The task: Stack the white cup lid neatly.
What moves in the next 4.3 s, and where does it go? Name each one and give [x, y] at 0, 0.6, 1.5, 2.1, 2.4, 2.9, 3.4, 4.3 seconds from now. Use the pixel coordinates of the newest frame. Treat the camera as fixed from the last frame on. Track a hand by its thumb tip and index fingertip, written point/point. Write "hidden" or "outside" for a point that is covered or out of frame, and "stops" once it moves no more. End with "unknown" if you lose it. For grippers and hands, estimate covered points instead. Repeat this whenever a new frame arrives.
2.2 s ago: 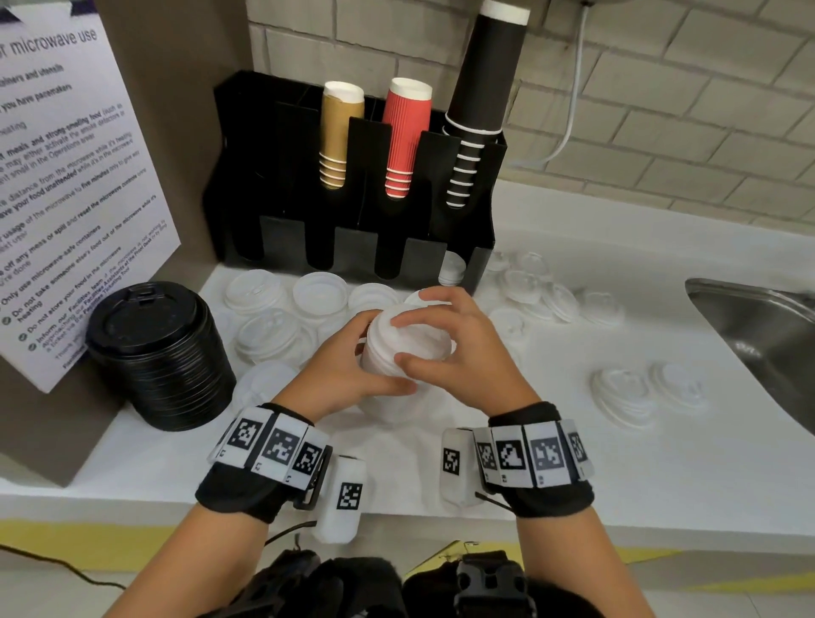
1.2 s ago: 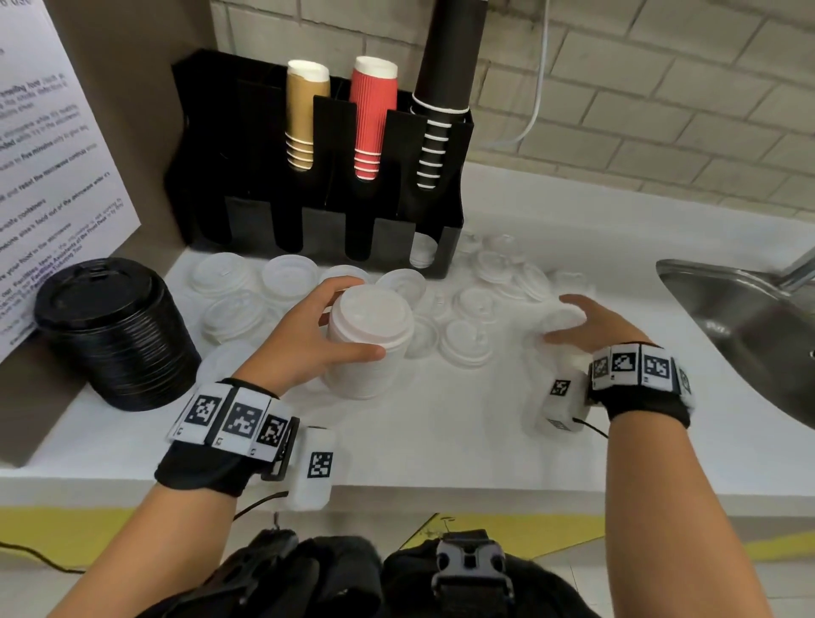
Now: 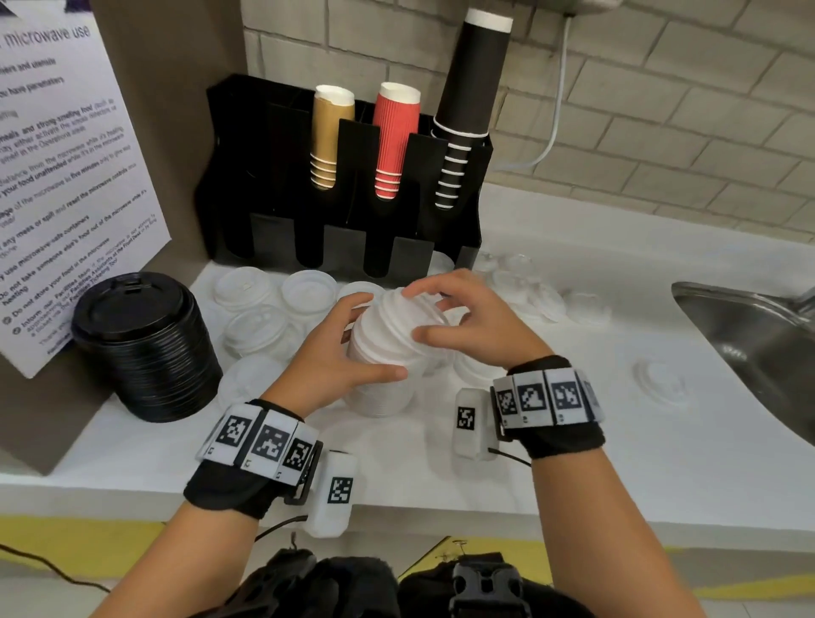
white cup lid: [410, 319] [393, 326] [395, 329] [393, 325] [393, 324] [393, 323] [392, 326] hidden
white cup lid: [548, 302] [548, 302] [548, 302] [546, 308] [549, 322] hidden hidden hidden
white cup lid: [509, 285] [509, 285] [509, 285] [509, 285] [509, 285] [495, 281] [491, 291] [491, 291]
white cup lid: hidden hidden hidden hidden hidden hidden [529, 293] [398, 314]
left hand: [403, 372]/[376, 294] [402, 372]/[381, 290] [400, 374]/[394, 303] [397, 368]/[392, 298] [397, 368]/[393, 299] [396, 367]/[392, 301] [398, 366]/[389, 301] [405, 367]/[382, 299]
right hand: [411, 332]/[404, 294] [385, 351]/[377, 307] [586, 301]/[577, 297] [560, 298]/[565, 297] [525, 321]/[541, 306] [491, 304]/[493, 266] [519, 300]/[529, 272] [398, 339]/[388, 300]

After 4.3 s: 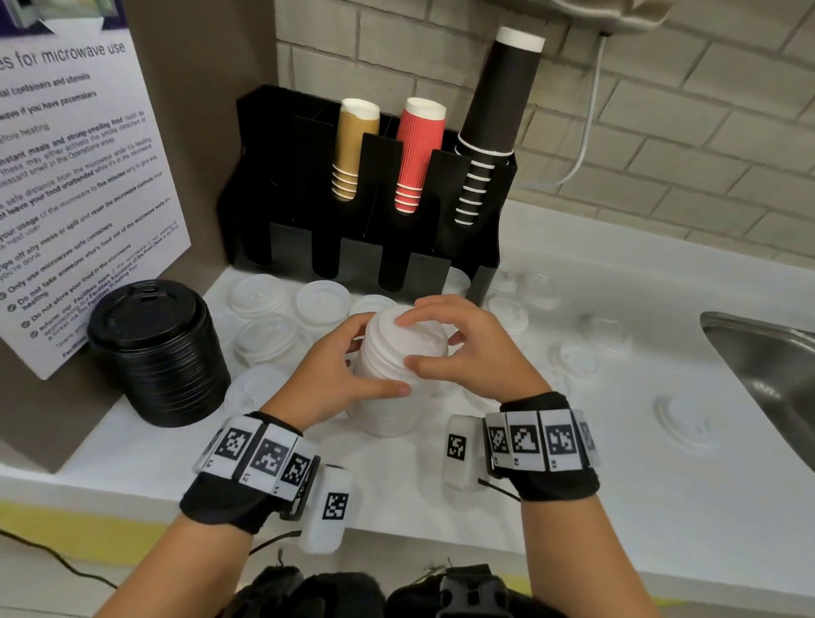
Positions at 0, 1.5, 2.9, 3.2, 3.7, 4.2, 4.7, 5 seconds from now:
white cup lid: hidden hidden [518, 290] [459, 310] [405, 338] stops
white cup lid: [607, 334] [607, 334] [607, 334] [607, 334] [607, 334] [607, 334] [575, 340] [569, 351]
left hand: [411, 392]/[393, 319] [410, 389]/[401, 315] [409, 386]/[401, 315] [409, 386]/[400, 313] [406, 389]/[383, 295] [405, 383]/[402, 319] stops
right hand: [406, 362]/[399, 322] [496, 330]/[503, 278] [513, 300]/[520, 276] [466, 323]/[466, 299] [408, 365]/[407, 332] [497, 302]/[507, 280] [558, 327]/[597, 307] [555, 349]/[566, 327]

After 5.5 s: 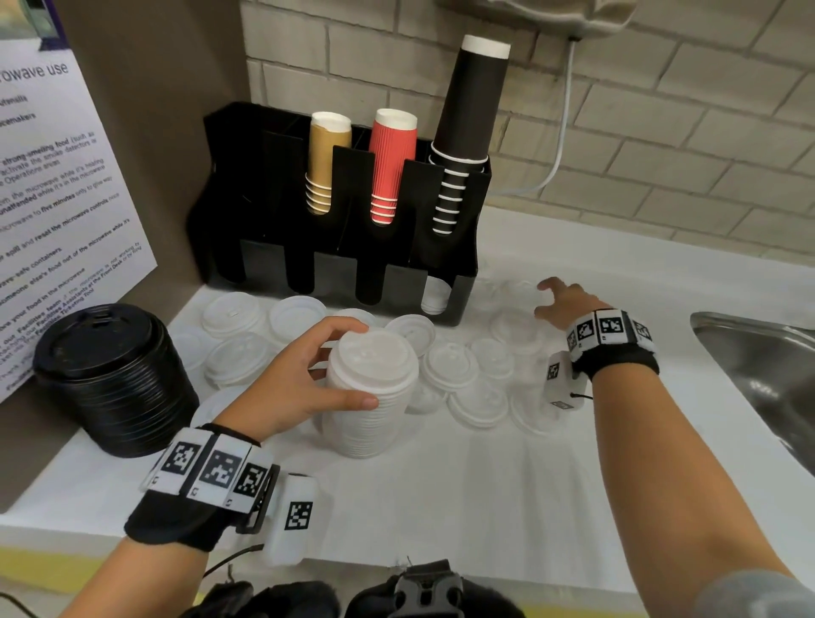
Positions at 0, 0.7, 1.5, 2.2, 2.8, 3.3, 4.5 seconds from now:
white cup lid: hidden [521, 304] [376, 352] stops
small white cup lid: hidden hidden hidden hidden [489, 328] [484, 294] [465, 332]
left hand: [381, 408]/[370, 333] [372, 405]/[369, 332] [374, 403]/[360, 312] [366, 402]/[370, 321] [367, 401]/[373, 329] stops
right hand: [538, 310]/[545, 287] [512, 304]/[516, 290] [371, 377]/[359, 336] [477, 287]/[482, 279] [465, 329]/[480, 313] [467, 327]/[491, 253] [496, 321]/[508, 283]

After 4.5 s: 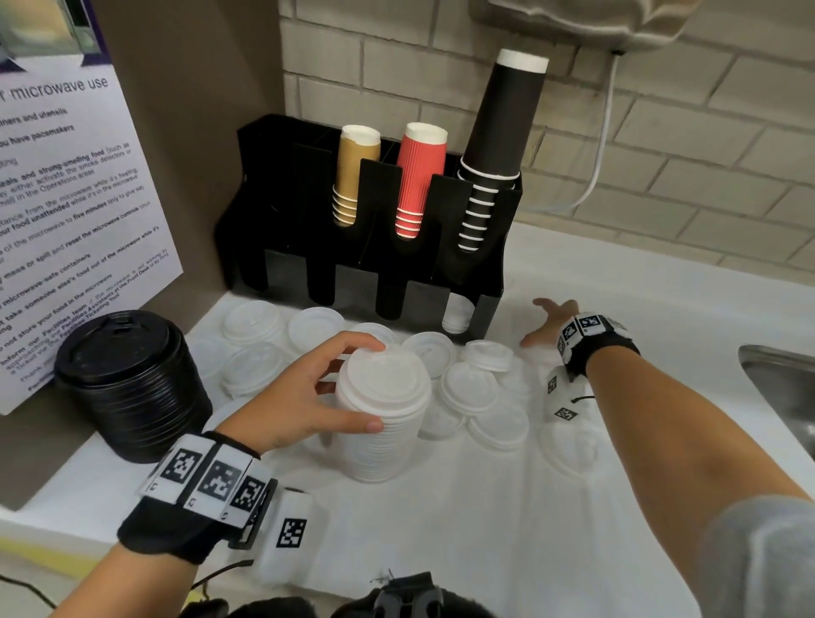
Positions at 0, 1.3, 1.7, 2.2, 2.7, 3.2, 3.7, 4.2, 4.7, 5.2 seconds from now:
tall stack of white lids: [379, 414] [371, 422] [379, 413] [385, 407] [387, 408] [385, 412] [381, 411] [379, 412] [388, 389] [327, 290]
white cup lid: [542, 342] [385, 373] [386, 377] [389, 378] [389, 376] [392, 375] [391, 367] [390, 369] [404, 341] hidden
left hand: [380, 429]/[385, 352] [381, 433]/[363, 317] [380, 415]/[383, 349] [379, 418]/[387, 352] [380, 420]/[386, 351] [383, 387]/[387, 348] [382, 374]/[374, 351] [384, 381]/[373, 375] [393, 406]/[386, 365] [348, 362]/[305, 278]
right hand: [520, 343]/[535, 304] [384, 402]/[369, 347] [438, 319]/[444, 306] [499, 298]/[503, 280] [547, 299]/[534, 292] [553, 309]/[527, 308] [411, 371]/[410, 368] [397, 371]/[395, 388] [411, 343]/[401, 374] [397, 216]/[351, 269]

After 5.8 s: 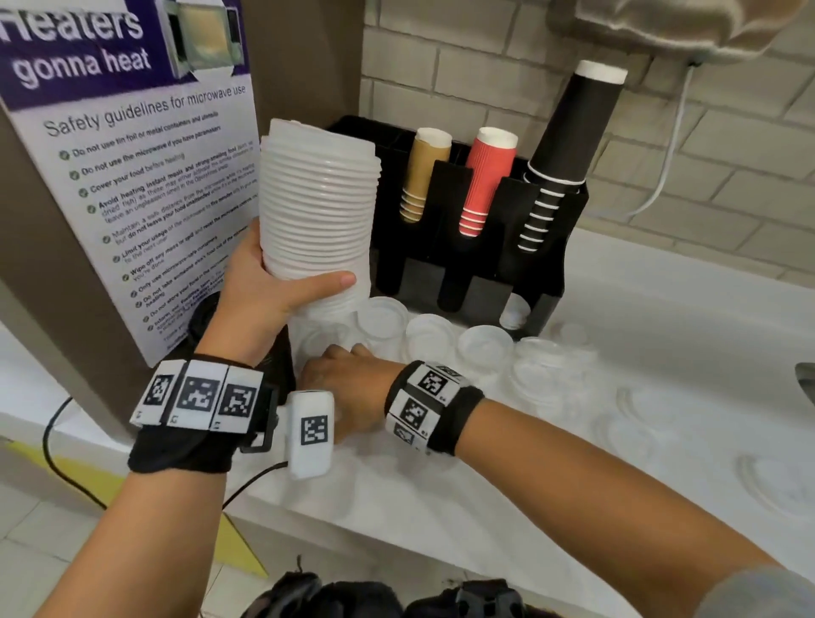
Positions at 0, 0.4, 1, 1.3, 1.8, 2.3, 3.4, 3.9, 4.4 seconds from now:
tall stack of white lids: [318, 217] [312, 184] [306, 179] [318, 179] [328, 182] [329, 180] [299, 293] [302, 299] [303, 286]
left hand: [351, 280]/[309, 224] [345, 251]/[301, 195] [337, 242]/[299, 185] [349, 240]/[308, 187] [364, 240]/[314, 189] [384, 235]/[277, 152] [312, 261]/[291, 253] [316, 257]/[298, 261] [332, 243]/[313, 237]
right hand: [317, 444]/[291, 403] [342, 370]/[327, 355] [325, 338]/[311, 321] [338, 314]/[315, 310] [367, 292]/[345, 278] [366, 283]/[362, 213] [312, 340]/[320, 308] [316, 331]/[319, 308] [427, 236]/[438, 219]

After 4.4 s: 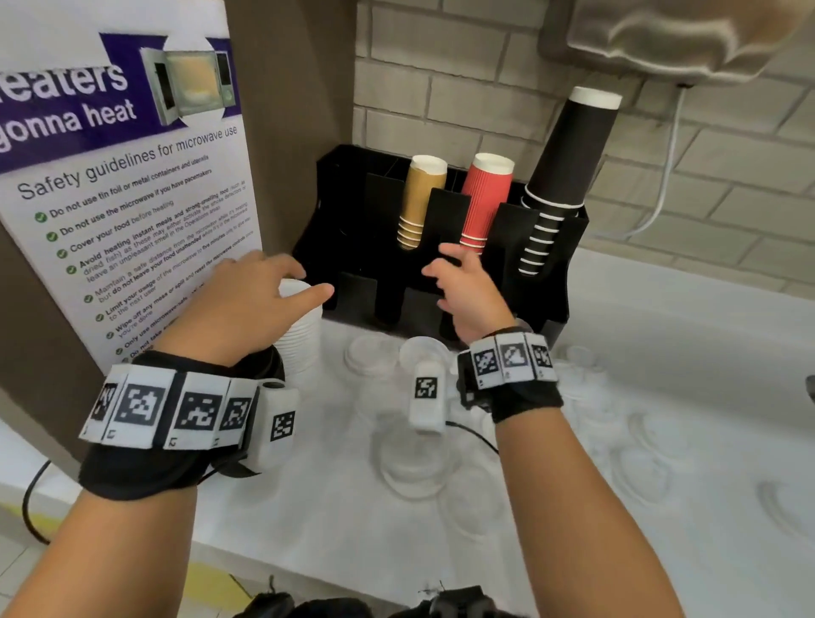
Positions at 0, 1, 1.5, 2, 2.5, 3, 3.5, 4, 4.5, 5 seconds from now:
short stack of small white lids: hidden hidden [441, 326] [420, 370] [388, 372] [374, 369] [388, 373] [385, 359] [361, 350] [380, 362]
small white cup lid: hidden hidden hidden hidden hidden [454, 370] [404, 368] [394, 356] hidden hidden
small white cup lid: hidden [414, 448] [414, 448] [414, 448] [414, 448] [414, 448] [414, 448] [414, 448] [412, 443] [432, 355]
left hand: [328, 283]/[308, 274] [392, 315]/[396, 300] [387, 286]/[434, 298] [399, 323]/[443, 334] [384, 328]/[395, 329] [369, 326]/[383, 325] [391, 324]/[425, 327] [390, 320]/[397, 323] [368, 312]/[371, 316] [394, 325]/[399, 318]
right hand: [426, 267]/[437, 249] [511, 305]/[521, 298] [463, 308]/[442, 299] [412, 383]/[410, 330] [453, 355]/[452, 334] [442, 380]/[444, 344] [405, 385]/[398, 333] [404, 366]/[412, 334] [400, 470]/[397, 421] [429, 367]/[432, 318]

